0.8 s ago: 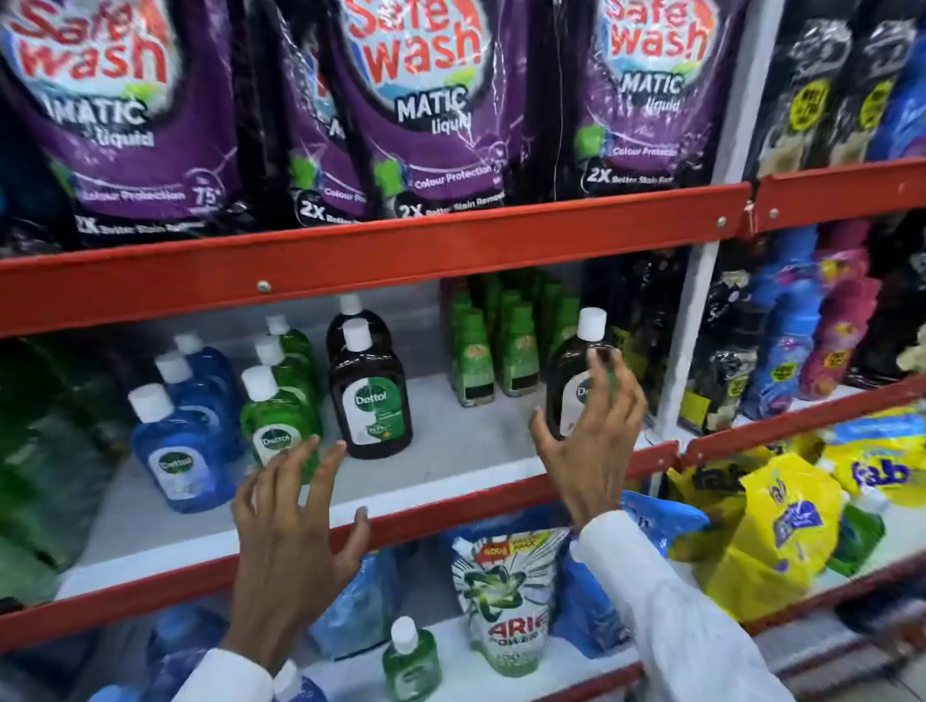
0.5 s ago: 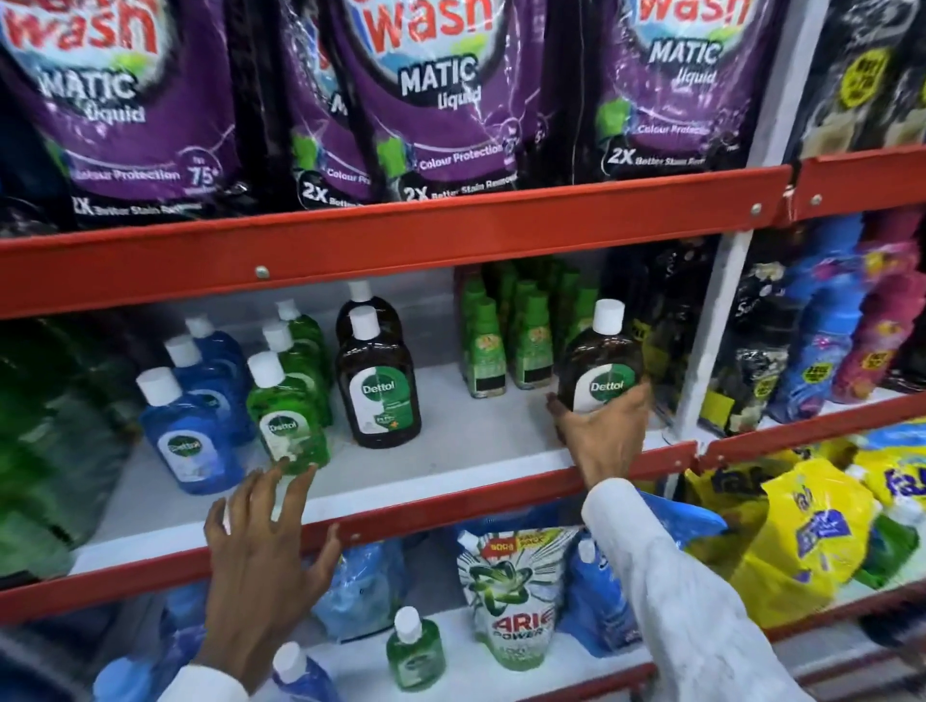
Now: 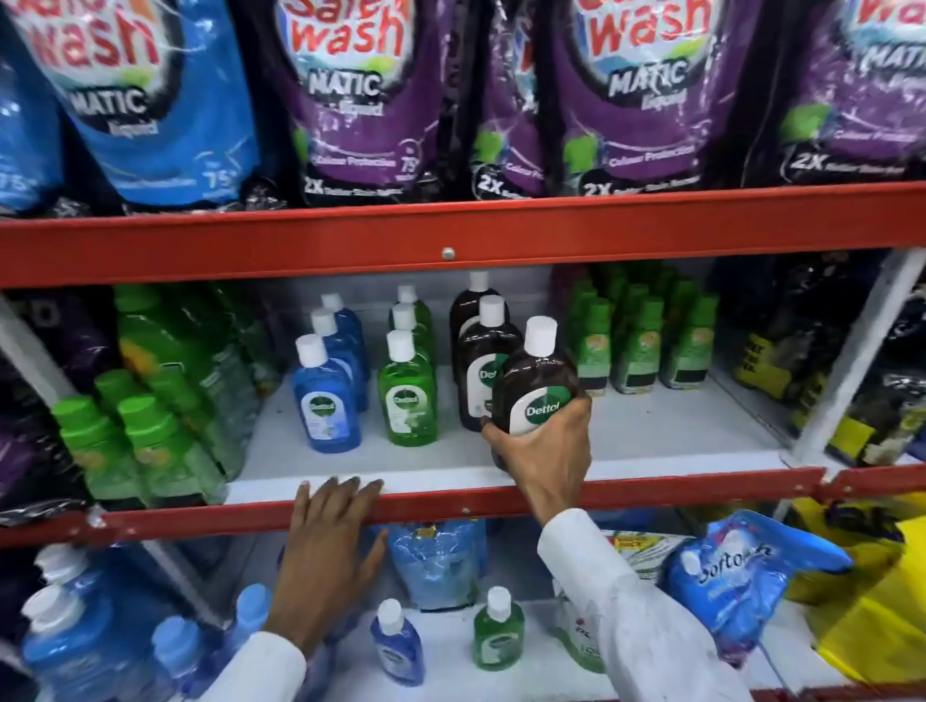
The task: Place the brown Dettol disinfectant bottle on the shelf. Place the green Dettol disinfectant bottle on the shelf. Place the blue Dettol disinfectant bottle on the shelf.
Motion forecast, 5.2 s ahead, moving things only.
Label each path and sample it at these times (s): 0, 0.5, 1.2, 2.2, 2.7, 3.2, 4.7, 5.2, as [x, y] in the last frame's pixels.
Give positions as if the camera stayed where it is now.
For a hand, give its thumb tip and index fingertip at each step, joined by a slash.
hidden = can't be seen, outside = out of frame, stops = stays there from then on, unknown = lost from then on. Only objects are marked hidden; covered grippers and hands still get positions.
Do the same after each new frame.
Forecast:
brown Dettol bottle: [535, 395] [511, 401] stops
green Dettol bottle: [498, 631] [498, 631] [493, 619] [394, 418] stops
blue Dettol bottle: [396, 646] [396, 646] [396, 646] [396, 646] [396, 646] [394, 627] [299, 436] [317, 433]
left hand: [383, 533]/[374, 496] [376, 544]/[376, 487] [375, 542]/[377, 477] [305, 553]/[321, 482] [303, 560]/[312, 487] [306, 565]/[313, 488] [261, 516]/[257, 472] [299, 474]/[288, 447]
right hand: [482, 421]/[563, 397] [467, 436]/[562, 409] [459, 632]/[507, 600] [355, 425]/[418, 416] [414, 537]/[467, 505] [354, 616]/[435, 599] [247, 433]/[333, 390] [329, 466]/[349, 440]

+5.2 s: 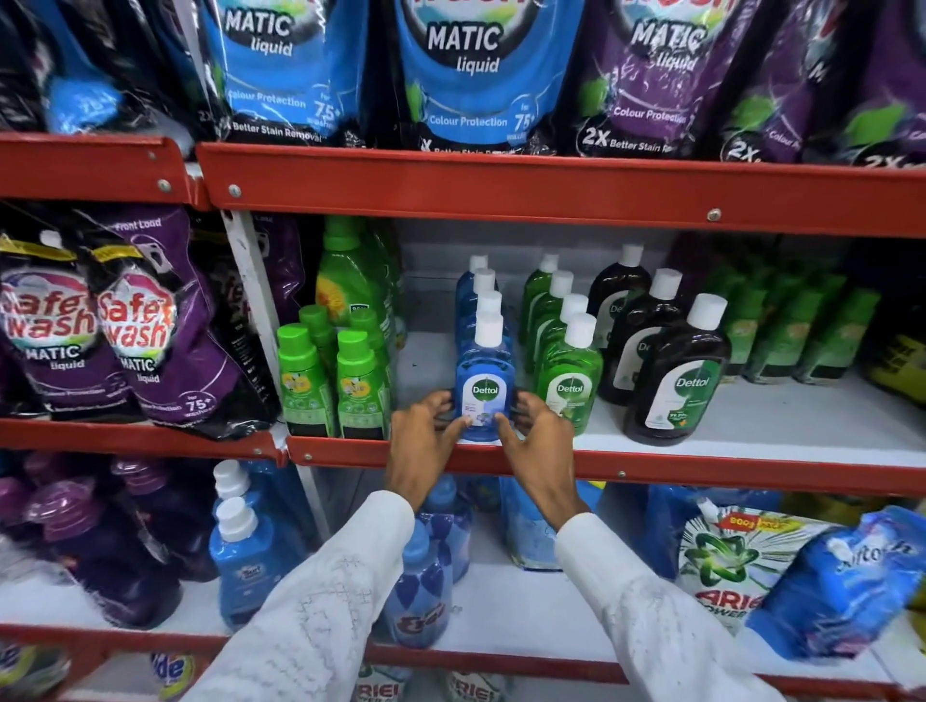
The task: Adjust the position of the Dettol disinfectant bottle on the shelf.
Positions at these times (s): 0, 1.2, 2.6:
brown Dettol bottle: [679, 376] [679, 376] [656, 379]
left hand: [471, 421]/[456, 395] [549, 423]/[546, 405] [641, 419]/[624, 403]
right hand: [499, 417]/[512, 395] [593, 414]/[591, 396] [679, 423]/[679, 399]

